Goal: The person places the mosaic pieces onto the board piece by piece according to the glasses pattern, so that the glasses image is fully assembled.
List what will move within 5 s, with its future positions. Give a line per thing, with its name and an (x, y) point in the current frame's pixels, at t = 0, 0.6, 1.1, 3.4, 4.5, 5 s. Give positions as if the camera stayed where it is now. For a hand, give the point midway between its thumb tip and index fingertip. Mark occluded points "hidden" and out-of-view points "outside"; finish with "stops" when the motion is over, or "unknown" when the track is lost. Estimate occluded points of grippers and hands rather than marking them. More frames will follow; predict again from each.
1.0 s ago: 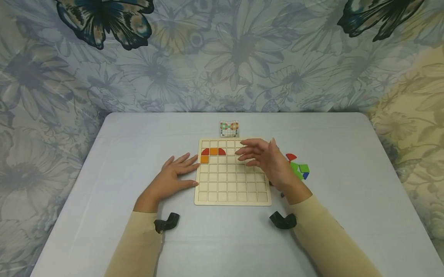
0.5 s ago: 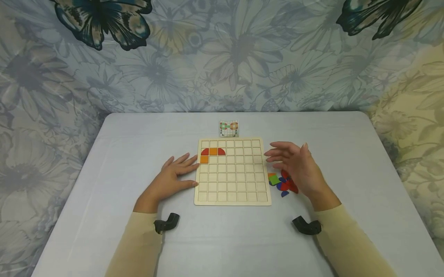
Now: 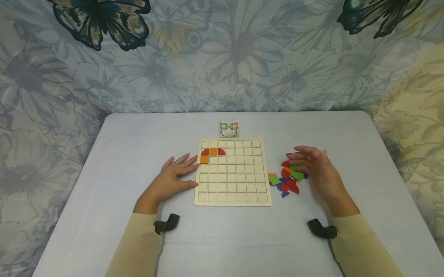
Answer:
orange square tile: (271, 175) (271, 175) (271, 175) (266, 175) (226, 159) (221, 159)
green square tile: (274, 180) (274, 180) (280, 179) hidden (286, 185) (286, 185)
right hand: (310, 149) (280, 169) (280, 174) (274, 175) (233, 158) (229, 158)

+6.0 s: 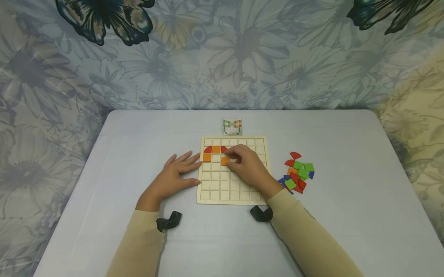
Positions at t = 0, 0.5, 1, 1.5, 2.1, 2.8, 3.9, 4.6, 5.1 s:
orange square tile: (292, 171) (292, 171) (292, 171) (292, 171) (292, 171) (292, 171) (292, 171) (294, 173) (283, 175)
right hand: (231, 159) (232, 158) (231, 157) (234, 151) (260, 147) (303, 150) (299, 172) (298, 173) (288, 176)

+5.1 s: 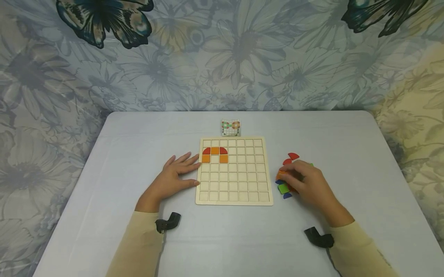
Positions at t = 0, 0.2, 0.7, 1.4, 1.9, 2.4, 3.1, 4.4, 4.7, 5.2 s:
orange square tile: (281, 175) (270, 178) (238, 180) (216, 168) stops
right hand: (286, 176) (276, 178) (244, 180) (222, 168) (221, 166) (220, 168) (220, 164) (291, 137) (312, 134) (313, 140)

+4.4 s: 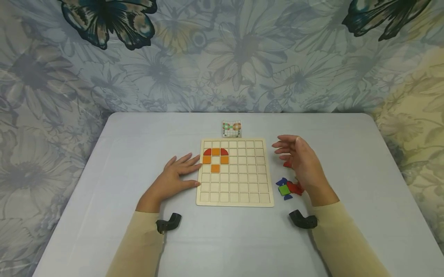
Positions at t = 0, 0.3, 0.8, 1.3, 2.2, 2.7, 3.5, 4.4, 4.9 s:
red quarter-circle tile: (294, 158) (294, 158) (294, 158) (294, 158) (297, 156) (294, 156) (272, 159) (272, 158) (268, 152)
right hand: (292, 138) (313, 136) (314, 142) (301, 155) (301, 157) (303, 149) (279, 160) (277, 158) (272, 154)

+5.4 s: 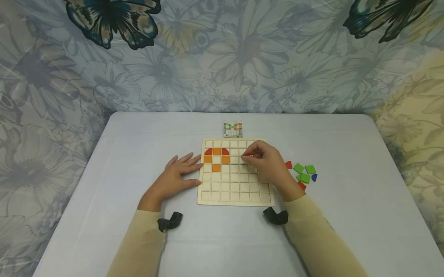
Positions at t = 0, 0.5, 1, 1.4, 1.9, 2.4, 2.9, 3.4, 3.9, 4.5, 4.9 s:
red quarter-circle tile: (246, 156) (218, 161) (207, 167) stops
right hand: (250, 157) (223, 164) (214, 165) (212, 167) (213, 167) (214, 168) (216, 168) (216, 167) (213, 167) (213, 165) (217, 157)

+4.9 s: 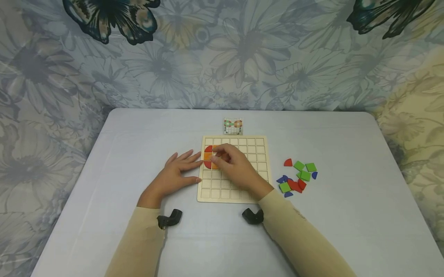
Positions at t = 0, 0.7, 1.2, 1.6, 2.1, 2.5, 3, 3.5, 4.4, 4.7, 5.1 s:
right hand: (217, 155) (261, 143) (289, 142) (304, 139) (299, 147) (292, 161) (294, 161) (294, 160) (293, 165) (292, 163) (287, 161)

